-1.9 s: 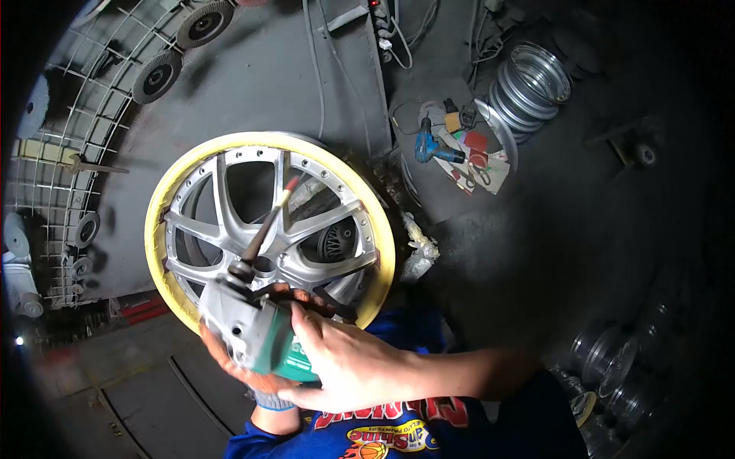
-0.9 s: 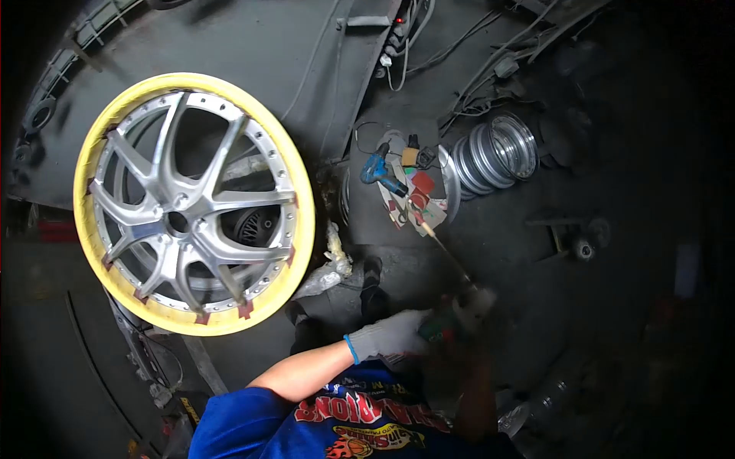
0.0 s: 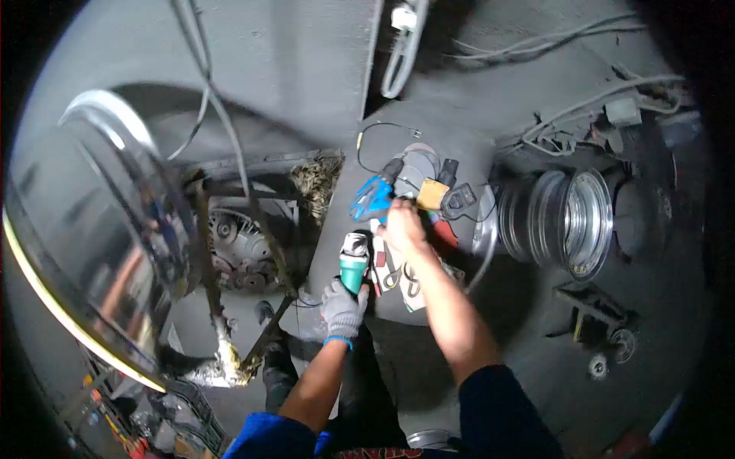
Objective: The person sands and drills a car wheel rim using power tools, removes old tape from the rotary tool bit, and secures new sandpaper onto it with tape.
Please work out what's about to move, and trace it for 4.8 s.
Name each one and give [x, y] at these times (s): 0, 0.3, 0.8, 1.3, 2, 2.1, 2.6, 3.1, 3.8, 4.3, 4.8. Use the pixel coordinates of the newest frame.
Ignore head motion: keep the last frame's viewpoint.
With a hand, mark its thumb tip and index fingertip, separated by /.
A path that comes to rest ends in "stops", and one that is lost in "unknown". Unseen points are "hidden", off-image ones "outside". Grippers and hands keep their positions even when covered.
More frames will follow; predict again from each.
blue cordless drill: [376, 199] [477, 248] hidden hidden hidden hidden [65, 409] [71, 410] [69, 411] [69, 411] [75, 407]
left hand: [366, 289]/[336, 283] [369, 296]/[334, 287] outside [78, 405]/[94, 424] [119, 451]/[112, 449] [71, 416]/[83, 417] [108, 434]/[105, 421] [97, 415]/[109, 409] [89, 396]/[103, 408] [83, 399]/[101, 413] [94, 404]/[113, 414]
right hand: [381, 229]/[396, 204] [466, 269]/[493, 225] outside [97, 446]/[75, 421] [114, 445]/[105, 416] [109, 441]/[103, 412] [110, 436]/[103, 405] [101, 435]/[99, 402] [101, 437]/[98, 403] [104, 440]/[97, 404] [99, 435]/[98, 400]

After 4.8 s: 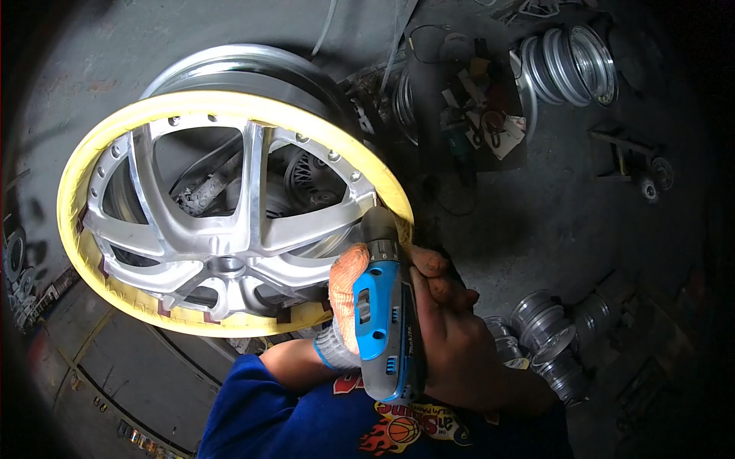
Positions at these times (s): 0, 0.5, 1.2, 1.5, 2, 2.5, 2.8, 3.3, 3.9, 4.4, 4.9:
green angle grinder with long sanding bit: [457, 141] [457, 141] [457, 141] [457, 141] [457, 141] [461, 137] [498, 159] [580, 265] [525, 380] [449, 402] [459, 382]
blue cordless drill: [385, 318] [389, 331] [390, 329] [434, 379] [518, 180] [480, 115] [489, 117] stops
strip of pale masking tape: hidden hidden hidden hidden hidden hidden [451, 121] [552, 162] [466, 218] [384, 271] [398, 251]
left hand: [405, 287]/[430, 275] [419, 316]/[438, 287] [381, 272]/[438, 285] [439, 375]/[459, 355] [501, 277]/[491, 259] [478, 156]/[447, 150] [512, 192]/[492, 175] [552, 302]/[559, 254] [462, 398]/[499, 344] [405, 416]/[466, 328] [441, 382]/[477, 305]
right hand: [389, 357]/[416, 268] [399, 367]/[422, 285] [408, 361]/[421, 283] [426, 388]/[446, 332] [515, 199]/[528, 175] [490, 126]/[485, 105] [507, 169]/[498, 150] [598, 273]/[572, 225] [543, 366]/[523, 325] [426, 422]/[442, 344] [435, 413]/[450, 323]

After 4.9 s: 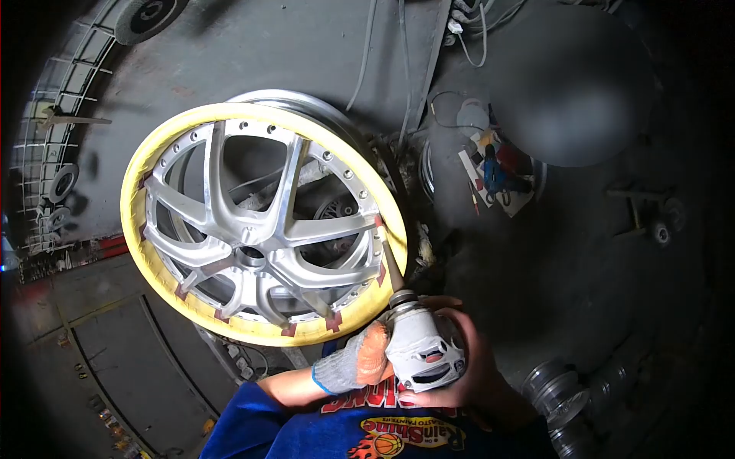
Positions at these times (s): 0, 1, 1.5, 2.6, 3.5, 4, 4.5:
left hand: [403, 331]/[452, 296] [359, 306]/[438, 293] [356, 319]/[413, 306] [377, 320]/[439, 301] [326, 333]/[388, 318] [363, 335]/[434, 308] [355, 328]/[438, 308]
right hand: [408, 404]/[430, 318] [401, 394]/[426, 303] [399, 396]/[426, 303] [405, 403]/[431, 313] [400, 406]/[426, 322] [401, 406]/[425, 320] [404, 402]/[427, 316]

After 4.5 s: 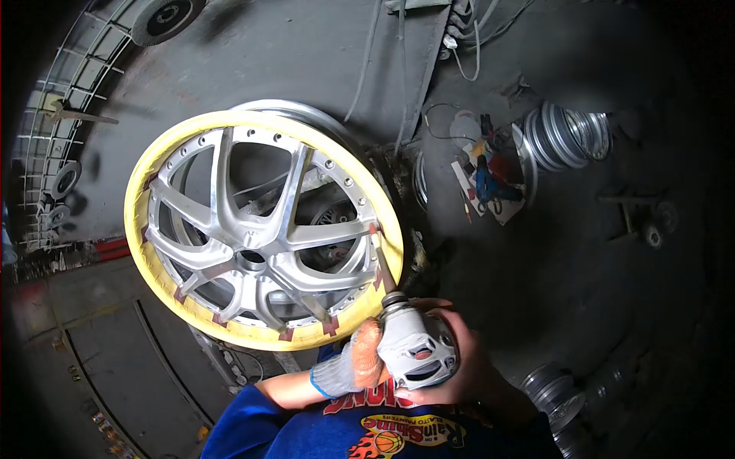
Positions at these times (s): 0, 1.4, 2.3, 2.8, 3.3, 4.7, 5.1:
green angle grinder with long sanding bit: [417, 345] [417, 338] [418, 328] [394, 390] [447, 401] outside outside
strip of pale masking tape: [376, 240] [377, 235] [375, 228] [282, 275] [340, 273] [329, 430] [289, 431]
left hand: [358, 323]/[434, 306] [340, 313]/[414, 299] [345, 302]/[414, 287] outside/[394, 425] [425, 431]/[441, 405] outside/[399, 449] outside
right hand: [404, 396]/[423, 314] [405, 390]/[424, 301] [404, 387]/[417, 298] [425, 422]/[433, 312] outside/[455, 366] outside/[382, 452] outside/[329, 453]

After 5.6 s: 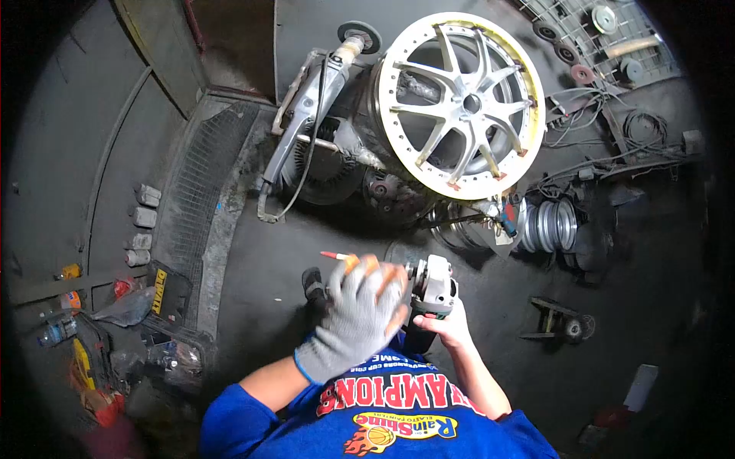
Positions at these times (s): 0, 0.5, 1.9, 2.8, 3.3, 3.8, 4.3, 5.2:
green angle grinder with long sanding bit: [430, 298] [394, 324] [402, 268] [389, 254] [388, 260] [390, 267] stops
strip of pale masking tape: [342, 257] hidden [363, 257] [356, 252] [356, 250] [362, 249] stops
left hand: [403, 311]/[402, 276] [369, 322]/[369, 310] [365, 257]/[360, 255] [351, 253]/[351, 252] [350, 250]/[349, 249] [357, 249]/[354, 250] stops
right hand: [416, 320]/[423, 288] [388, 351]/[400, 317] [395, 274]/[393, 269] [360, 254]/[359, 251] [361, 252]/[358, 250] [366, 250]/[364, 248] [365, 250]/[362, 248] [365, 239]/[364, 239]

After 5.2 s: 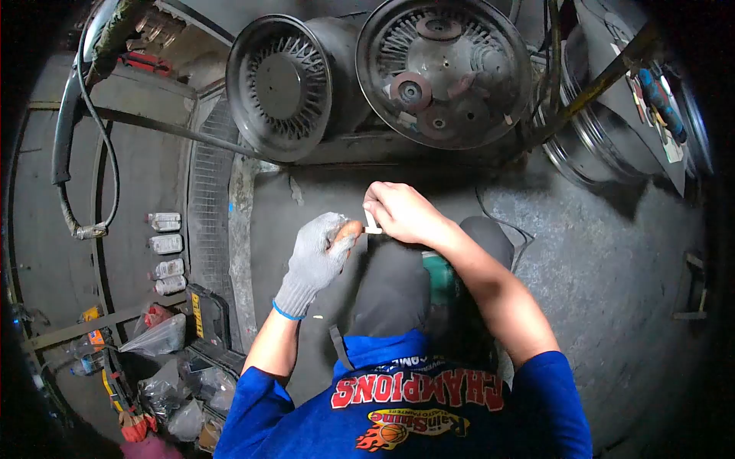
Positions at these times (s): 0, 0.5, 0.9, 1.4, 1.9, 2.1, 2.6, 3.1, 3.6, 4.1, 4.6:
green angle grinder with long sanding bit: [439, 273] [436, 276] [439, 282] [438, 285] [445, 274] [449, 258] [452, 257] [461, 263] [461, 263] [462, 273] [460, 274]
strip of pale masking tape: [371, 221] [369, 213] [375, 222] [369, 241] [357, 246] [347, 230] [333, 251] [346, 252] [482, 193] [503, 224] [515, 260]
left hand: [349, 229]/[350, 228] [359, 215]/[362, 216] [375, 211]/[364, 217] [355, 257]/[352, 257] [333, 270]/[332, 276] [313, 213]/[312, 216] [299, 263]/[301, 264] [300, 247]/[297, 249] [415, 288]/[412, 263] [379, 219]/[371, 207] [374, 225]/[370, 218]
right hand: [369, 202]/[372, 201] [367, 200]/[369, 198] [391, 237]/[386, 231] [389, 237]/[391, 230] [395, 232]/[397, 222] [384, 242]/[384, 232] [384, 242]/[386, 231] [368, 273]/[351, 243] [494, 184]/[470, 192] [505, 231]/[506, 220] [519, 263]/[518, 263]

